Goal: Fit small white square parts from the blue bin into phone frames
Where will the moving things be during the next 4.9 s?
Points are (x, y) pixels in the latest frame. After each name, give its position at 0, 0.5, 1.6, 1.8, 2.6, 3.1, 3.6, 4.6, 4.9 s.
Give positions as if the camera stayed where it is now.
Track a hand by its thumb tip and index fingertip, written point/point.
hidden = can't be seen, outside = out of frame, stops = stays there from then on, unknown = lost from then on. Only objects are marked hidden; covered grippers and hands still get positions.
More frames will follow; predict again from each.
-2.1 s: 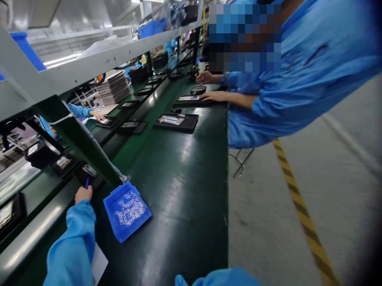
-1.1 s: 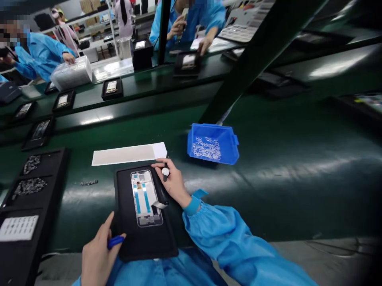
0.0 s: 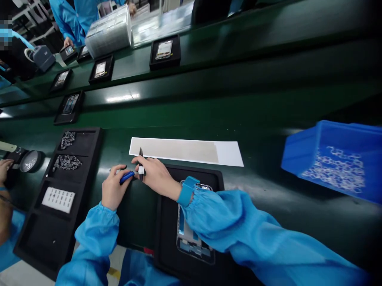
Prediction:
blue pen tool with cream tip: (127, 176) (128, 177) (152, 210) (153, 203) (156, 202) (160, 201) (164, 196) (192, 182) (199, 184)
black tweezers with white wrap: (141, 167) (140, 169) (237, 226) (239, 231) (241, 224) (240, 224) (367, 218) (236, 193) (235, 193)
left hand: (129, 175)/(130, 173) (128, 176)/(130, 172) (168, 207)/(161, 206) (165, 204)/(152, 197) (165, 205)/(149, 193) (169, 204)/(154, 195) (178, 198)/(162, 192) (201, 186)/(200, 178) (209, 188)/(207, 181)
right hand: (137, 174)/(132, 165) (139, 174)/(131, 166) (199, 209)/(210, 195) (200, 212)/(212, 198) (207, 223)/(207, 192) (213, 221)/(212, 190) (317, 194)/(351, 174) (223, 189)/(221, 172) (223, 189)/(221, 173)

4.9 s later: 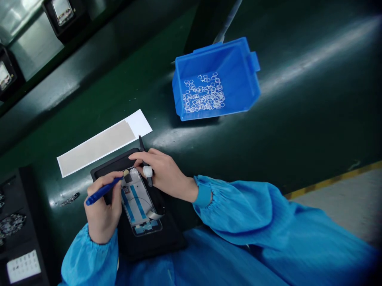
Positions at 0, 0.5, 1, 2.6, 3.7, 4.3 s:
blue pen tool with cream tip: (107, 188) (77, 186) (57, 207) (114, 189) (112, 207) (103, 185)
left hand: (121, 182)/(112, 181) (76, 188)/(72, 185) (61, 206)/(58, 202) (122, 180)/(123, 176) (121, 193)/(116, 202) (117, 182)/(111, 176)

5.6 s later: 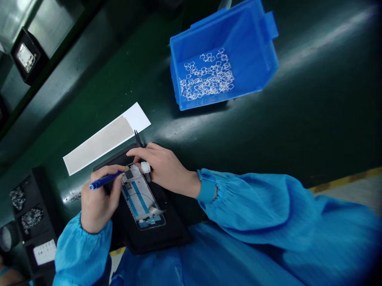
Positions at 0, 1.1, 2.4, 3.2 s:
blue pen tool with cream tip: (108, 179) (102, 176) (121, 168) (129, 187)
left hand: (119, 177)/(115, 171) (115, 177)/(109, 171) (126, 172)/(128, 165) (119, 184)/(124, 173)

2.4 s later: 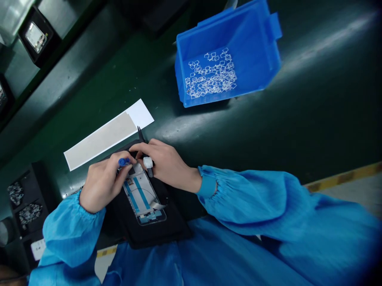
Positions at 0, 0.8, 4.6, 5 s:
blue pen tool with cream tip: (124, 162) (131, 182) (138, 178) (137, 179)
left hand: (129, 166)/(131, 159) (121, 179)/(126, 169) (129, 180)/(130, 169) (128, 180)/(129, 170)

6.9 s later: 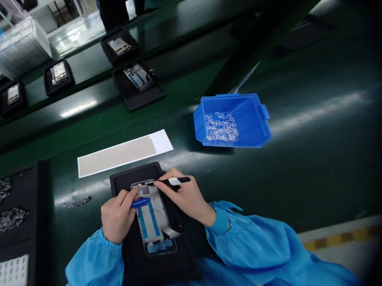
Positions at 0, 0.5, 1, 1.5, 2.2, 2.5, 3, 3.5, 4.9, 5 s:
black tray with phone frame: (153, 222) (153, 222) (153, 222) (150, 220) (81, 133) (66, 120) (52, 132) stops
black tray with phone frame: (138, 83) (138, 83) (138, 83) (138, 83) (138, 83) (138, 83) (120, 107) (161, 239) (154, 225) (154, 225)
blue pen tool with cream tip: (140, 203) (139, 202) (144, 198) (117, 209) (44, 142) (94, 115) (113, 132) outside (84, 208) (85, 208)
black tweezers with white wrap: (174, 181) (170, 188) (183, 175) (196, 183) (181, 186) (171, 182) (194, 165) (173, 175) (97, 195) (97, 196)
left hand: (133, 195)/(137, 187) (133, 196)/(137, 187) (126, 196)/(140, 181) (117, 211)/(120, 193) (55, 146)/(54, 140) (98, 121)/(92, 114) (106, 138)/(109, 128) outside/(158, 275) (87, 204)/(88, 201) (88, 204)/(88, 201)
right hand: (156, 179)/(161, 185) (154, 186)/(157, 191) (163, 173)/(167, 178) (177, 177)/(171, 176) (168, 179)/(162, 179) (159, 178)/(151, 176) (185, 160)/(168, 149) (164, 171)/(159, 158) (93, 203)/(81, 198) (95, 201)/(82, 198)

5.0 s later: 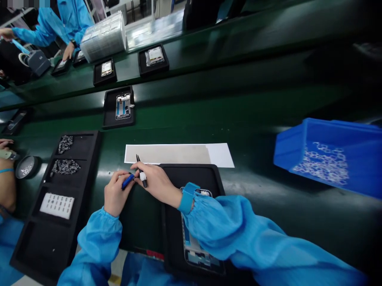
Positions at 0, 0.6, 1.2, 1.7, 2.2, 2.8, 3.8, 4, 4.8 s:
blue pen tool with cream tip: (127, 181) (127, 186) (141, 184) (132, 211) (141, 198) (155, 191) (183, 185) (191, 187) (204, 189)
black tweezers with white wrap: (143, 175) (157, 173) (185, 175) (200, 198) (214, 195) (231, 208) (369, 194) (232, 194) (230, 193)
left hand: (131, 179)/(131, 177) (138, 182)/(139, 178) (139, 184)/(142, 177) (124, 210)/(147, 212) (155, 195)/(153, 196) (166, 193)/(154, 185) (195, 188)/(191, 181) (204, 189)/(203, 184) (216, 191)/(217, 188)
right hand: (138, 179)/(130, 171) (142, 181)/(141, 168) (168, 185)/(164, 167) (176, 206)/(171, 184) (188, 201)/(183, 179) (201, 212)/(198, 185) (329, 175)/(332, 156) (224, 187)/(218, 177) (221, 189)/(216, 177)

